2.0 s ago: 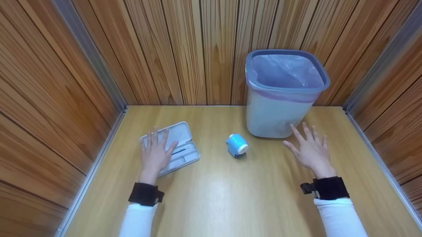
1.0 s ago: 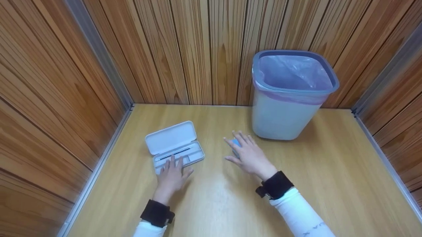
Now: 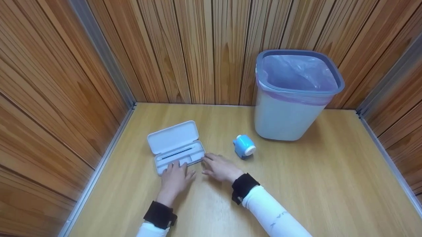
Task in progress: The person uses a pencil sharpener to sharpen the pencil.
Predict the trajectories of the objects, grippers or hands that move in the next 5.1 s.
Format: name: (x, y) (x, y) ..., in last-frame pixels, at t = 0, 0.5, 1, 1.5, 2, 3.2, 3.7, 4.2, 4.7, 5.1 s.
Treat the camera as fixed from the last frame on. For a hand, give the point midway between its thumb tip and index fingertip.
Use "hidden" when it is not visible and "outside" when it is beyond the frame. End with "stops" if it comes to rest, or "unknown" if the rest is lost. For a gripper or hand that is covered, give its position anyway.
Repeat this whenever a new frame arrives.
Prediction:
light gray pencil case: (176, 147) (177, 148) (184, 149) (190, 152) (192, 156) stops
black pencil: (177, 153) (177, 153) (183, 155) (188, 158) (190, 161) (190, 162) (190, 163) (188, 165) (188, 163) (192, 161)
left hand: (194, 168) (193, 169) (197, 172) (199, 177) (198, 182) (193, 164) (190, 163) (191, 165) (191, 164) (193, 162)
right hand: (205, 165) (204, 167) (207, 172) (211, 179) (211, 185) (209, 187) (222, 170) (238, 150) (241, 152) (247, 153)

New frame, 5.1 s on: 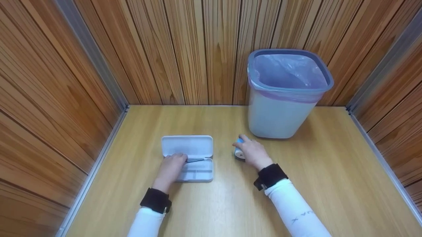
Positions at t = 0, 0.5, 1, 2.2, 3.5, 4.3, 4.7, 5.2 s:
blue crank pencil sharpener: (241, 149) (244, 153) (244, 159) (242, 163) stops
black pencil: (187, 162) (190, 162) (199, 165) (209, 167) (213, 163) (216, 163) stops
left hand: (188, 163) (194, 162) (203, 166) (214, 166) (216, 165) (222, 165) (224, 165) (226, 164)
right hand: (242, 152) (244, 153) (242, 158) (239, 163) stops

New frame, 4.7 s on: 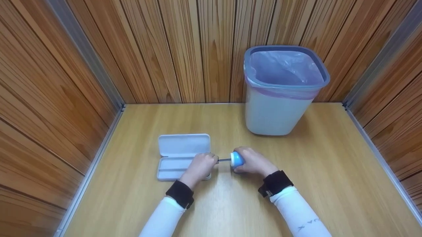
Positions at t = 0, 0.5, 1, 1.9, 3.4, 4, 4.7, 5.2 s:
left hand: (221, 163) (223, 162) (223, 162) (222, 162) (229, 156) (242, 161) stops

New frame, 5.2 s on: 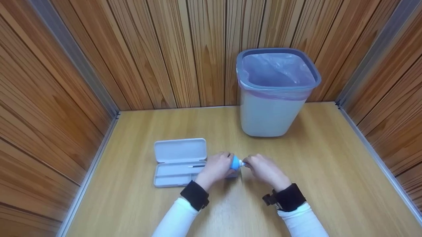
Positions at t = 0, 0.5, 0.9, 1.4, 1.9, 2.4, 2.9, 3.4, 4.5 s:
right hand: (247, 167) (248, 162) (246, 157) (245, 153) (245, 158) (247, 166) (246, 172) (248, 177) (248, 169)

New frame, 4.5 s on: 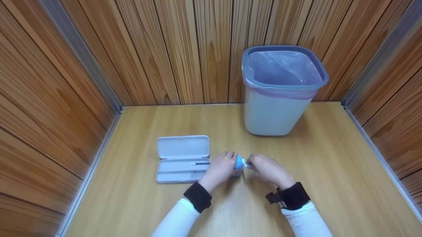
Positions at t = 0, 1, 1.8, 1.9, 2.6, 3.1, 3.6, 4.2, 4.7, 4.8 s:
right hand: (251, 168) (249, 154) (248, 153) (248, 153) (250, 161) (250, 167) (249, 171) (251, 178) (251, 171) (251, 170)

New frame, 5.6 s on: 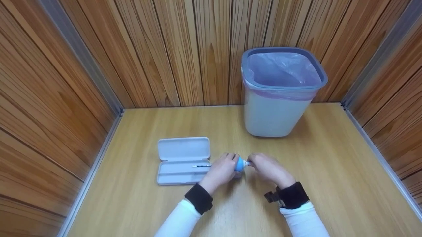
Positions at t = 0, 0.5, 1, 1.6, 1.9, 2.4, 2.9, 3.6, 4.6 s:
right hand: (251, 165) (251, 159) (250, 154) (249, 156) (250, 159) (251, 165) (252, 170) (252, 174) (253, 179)

